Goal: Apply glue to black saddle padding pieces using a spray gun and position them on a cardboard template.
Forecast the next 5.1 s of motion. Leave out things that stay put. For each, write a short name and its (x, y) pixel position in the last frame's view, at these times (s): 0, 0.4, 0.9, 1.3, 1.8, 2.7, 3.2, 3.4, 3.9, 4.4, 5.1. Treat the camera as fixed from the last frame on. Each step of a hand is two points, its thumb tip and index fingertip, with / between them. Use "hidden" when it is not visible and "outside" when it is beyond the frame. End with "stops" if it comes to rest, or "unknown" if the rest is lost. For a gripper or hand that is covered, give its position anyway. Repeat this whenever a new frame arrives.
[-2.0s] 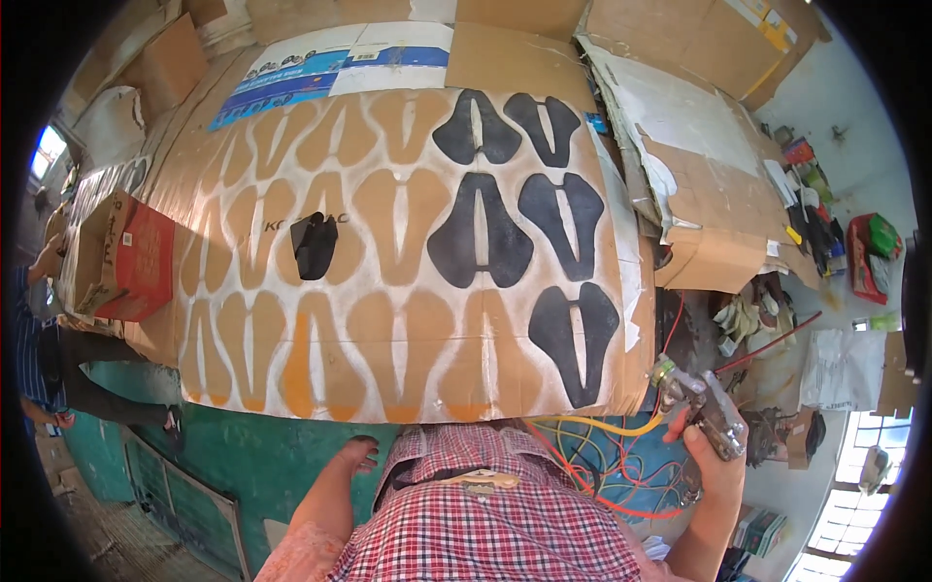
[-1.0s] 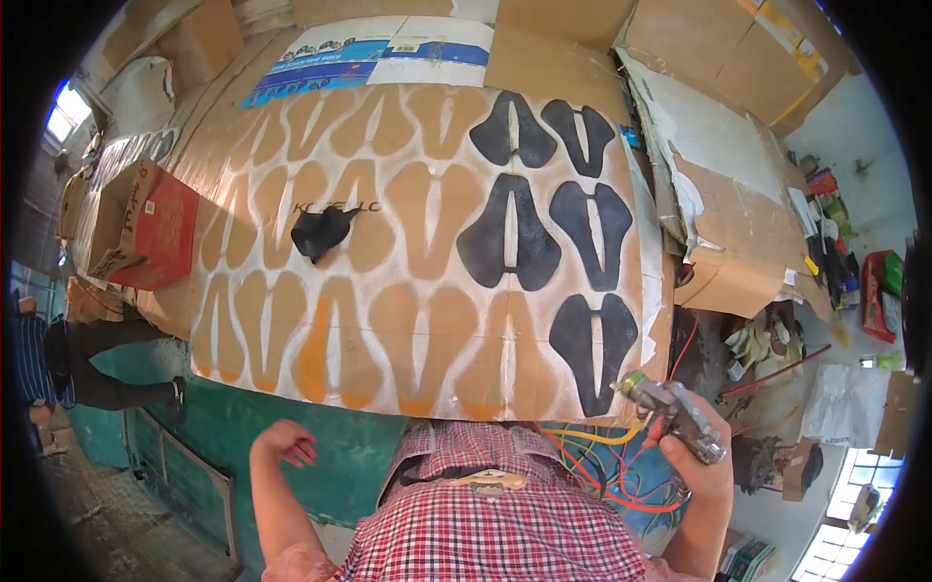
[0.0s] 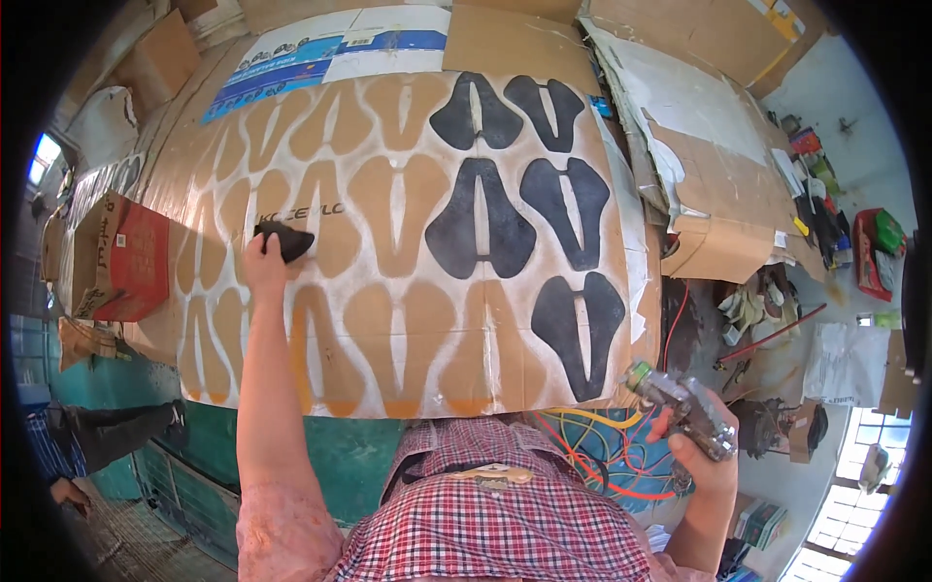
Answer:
metal spray gun: (683, 404) (681, 428) (716, 431) (713, 433) (687, 448) (711, 401) (709, 378) (704, 389) (699, 423) (713, 414) (622, 440)
black saddle padding piece: (285, 242) (238, 288) (255, 321) (260, 332) (260, 334) (313, 317) (329, 320) (330, 321) (313, 323) (286, 287) (342, 336)
left hand: (272, 236)/(267, 236) (207, 276)/(211, 275) (224, 288)/(222, 282) (233, 296)/(231, 287) (236, 304)/(234, 295) (347, 301)/(344, 294) (289, 328)/(279, 320) (307, 323)/(299, 314) (288, 309)/(294, 312) (271, 297)/(260, 281) (298, 348)/(298, 345)
right hand: (672, 441)/(680, 382) (669, 466)/(678, 406) (692, 466)/(700, 417) (690, 466)/(700, 417) (667, 486)/(680, 428) (691, 430)/(701, 389) (688, 408)/(698, 365) (685, 423)/(692, 378) (674, 459)/(685, 400) (694, 445)/(705, 407) (607, 476)/(615, 417)

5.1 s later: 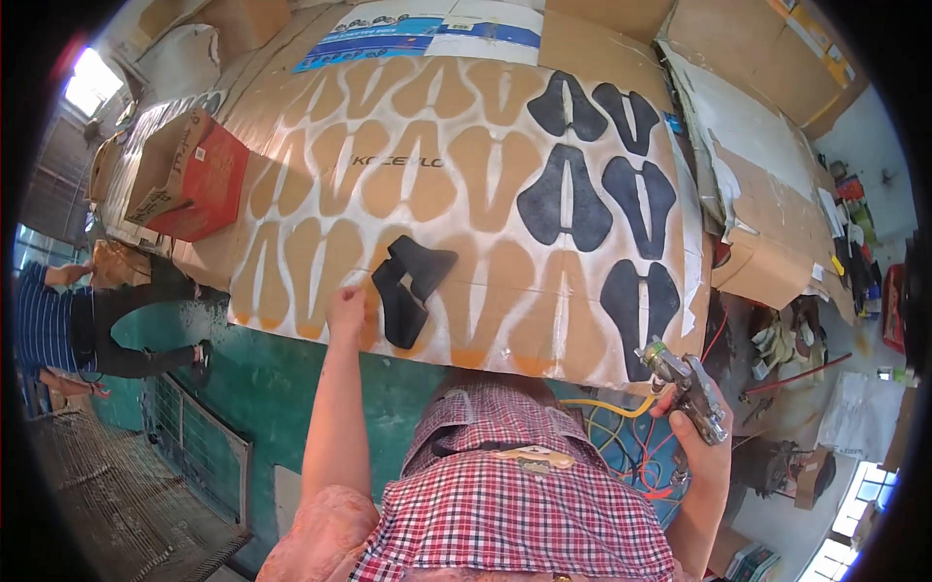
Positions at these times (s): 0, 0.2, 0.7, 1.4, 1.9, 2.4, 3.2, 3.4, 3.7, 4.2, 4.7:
metal spray gun: (687, 386) (660, 396) (587, 420) (540, 441) (552, 445) (556, 432) (603, 360) (601, 361) (599, 365) (600, 361) (639, 395)
black saddle padding piece: (409, 287) (409, 287) (395, 276) (456, 322) (518, 356) (480, 380) (538, 324) (538, 324) (547, 332) (538, 319) (540, 319)
left hand: (363, 291)/(362, 290) (370, 249)/(370, 232) (373, 266)/(369, 253) (445, 335)/(455, 301) (543, 368)/(532, 339) (456, 357)/(452, 346) (547, 259)/(547, 257) (550, 262)/(555, 256) (558, 277)/(568, 264) (552, 249)/(553, 250) (550, 242)/(553, 237)
right hand: (675, 416)/(679, 368) (642, 424)/(653, 378) (569, 444)/(580, 400) (537, 467)/(533, 425) (549, 459)/(550, 429) (555, 455)/(548, 422) (601, 371)/(594, 359) (598, 373)/(593, 364) (597, 377)/(593, 368) (600, 374)/(590, 362) (638, 409)/(628, 391)

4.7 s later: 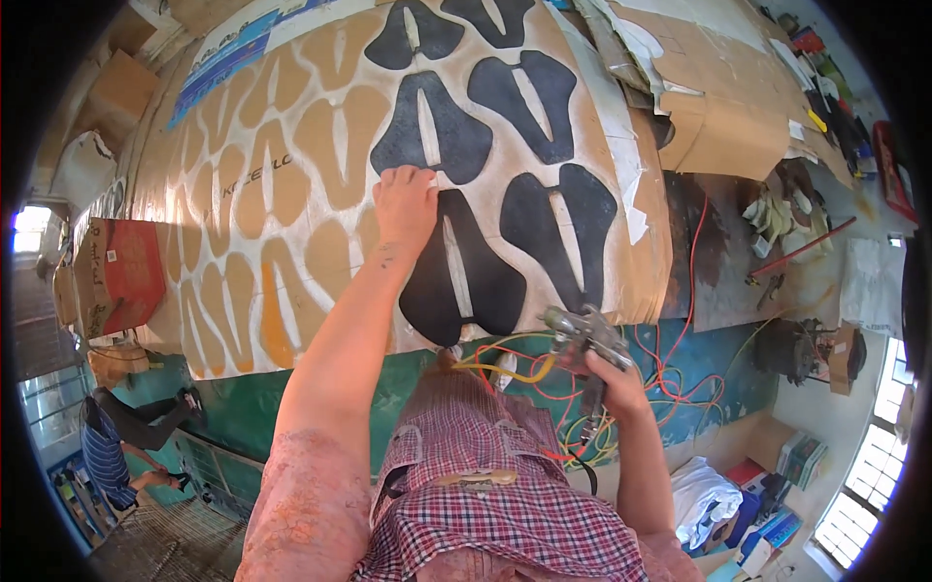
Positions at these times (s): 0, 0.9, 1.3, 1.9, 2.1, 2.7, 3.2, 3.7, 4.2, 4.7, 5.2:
metal spray gun: (588, 336) (664, 450) (662, 451) (648, 458) (650, 467) (657, 454) (671, 450) (684, 473) (687, 468) (639, 487) (614, 501)
left hand: (430, 186)/(432, 179) (471, 303)/(480, 294) (463, 321)/(477, 315) (486, 310)/(486, 306) (474, 309)/(480, 301) (482, 334)/(488, 307) (480, 310)/(468, 273) (490, 336)/(486, 303) (523, 448)/(541, 445) outside outside
right hand: (587, 357)/(576, 332) (648, 486)/(667, 423) (643, 487)/(661, 422) (632, 492)/(647, 429) (635, 497)/(654, 436) (633, 484)/(658, 433) (647, 478)/(668, 423) (660, 505)/(678, 447) (663, 500)/(684, 444) (616, 519)/(637, 460) (598, 522)/(613, 481)

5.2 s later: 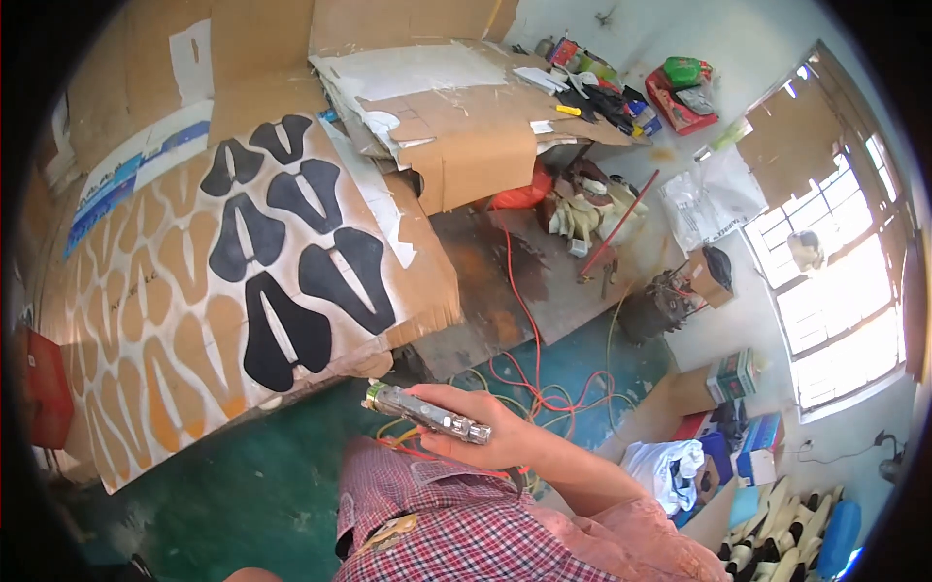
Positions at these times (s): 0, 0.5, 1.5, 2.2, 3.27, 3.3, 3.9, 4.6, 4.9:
metal spray gun: (427, 413) (459, 401) (486, 396) (477, 392) (490, 384) (491, 388) (510, 385) (523, 387) (533, 395)
right hand: (430, 443)/(409, 392) (457, 435)/(441, 379) (490, 430)/(473, 381) (484, 431)/(463, 384) (488, 420)/(473, 374) (490, 424)/(475, 378) (510, 422)/(497, 376) (522, 427)/(509, 377) (531, 433)/(516, 383)

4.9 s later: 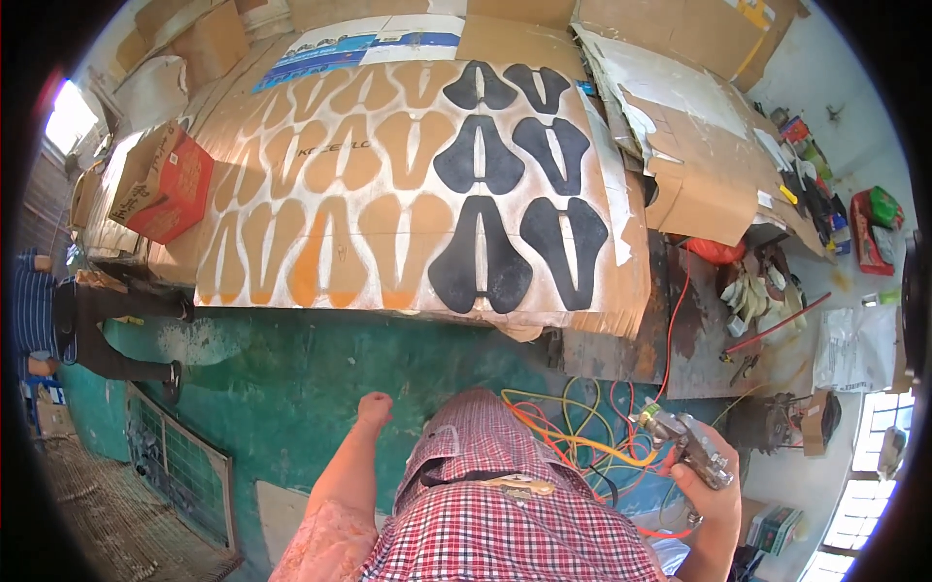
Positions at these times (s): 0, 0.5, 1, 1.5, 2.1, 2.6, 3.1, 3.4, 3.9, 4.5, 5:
metal spray gun: (690, 439) (690, 436) (694, 424) (695, 407) (690, 409) (686, 393) (644, 426) (666, 439) (643, 485) (624, 496) (661, 476)
left hand: (389, 404)/(391, 400) (386, 412)/(388, 408) (390, 407)/(392, 403) (392, 410)/(392, 408) (394, 411)/(394, 408) (392, 414)/(392, 413) (383, 422)/(382, 416) (373, 420)/(375, 417) (368, 423)/(369, 419) (369, 421)/(369, 417) (369, 412)/(371, 410)
right hand: (673, 469)/(681, 422) (671, 470)/(678, 425) (675, 454)/(684, 409) (683, 438)/(686, 396) (678, 436)/(682, 394) (670, 422)/(677, 381) (624, 458)/(637, 406) (641, 471)/(653, 421) (622, 515)/(643, 463) (607, 525)/(621, 481) (635, 506)/(654, 460)

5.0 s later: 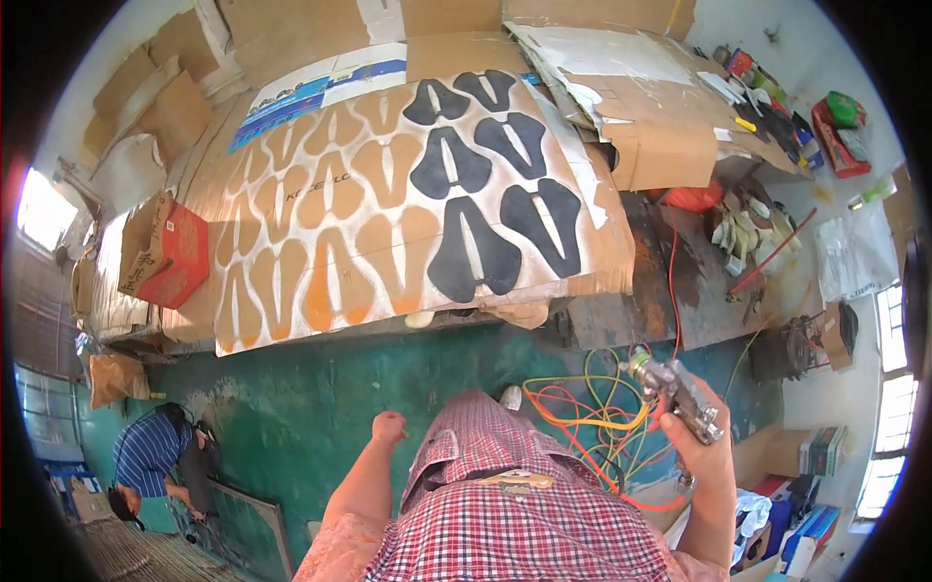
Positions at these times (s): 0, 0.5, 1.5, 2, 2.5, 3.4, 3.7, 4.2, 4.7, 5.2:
metal spray gun: (677, 391) (681, 404) (687, 376) (675, 387) (639, 396) (672, 348) (673, 341) (665, 353) (667, 434) (646, 447)
left hand: (402, 421)/(404, 420) (413, 411)/(414, 408) (410, 419)/(411, 417) (408, 417)/(410, 415) (404, 423)/(404, 420) (399, 420)/(401, 418) (405, 414)/(406, 411) (418, 416)/(418, 411) (389, 451)/(390, 448) (377, 449)/(379, 446)
right hand: (660, 423)/(667, 380) (665, 433)/(672, 390) (675, 398)/(680, 359) (663, 416)/(667, 371) (626, 431)/(631, 382) (658, 376)/(661, 334) (661, 369)/(662, 329) (653, 382)/(656, 338) (649, 458)/(661, 412) (627, 473)/(639, 426)

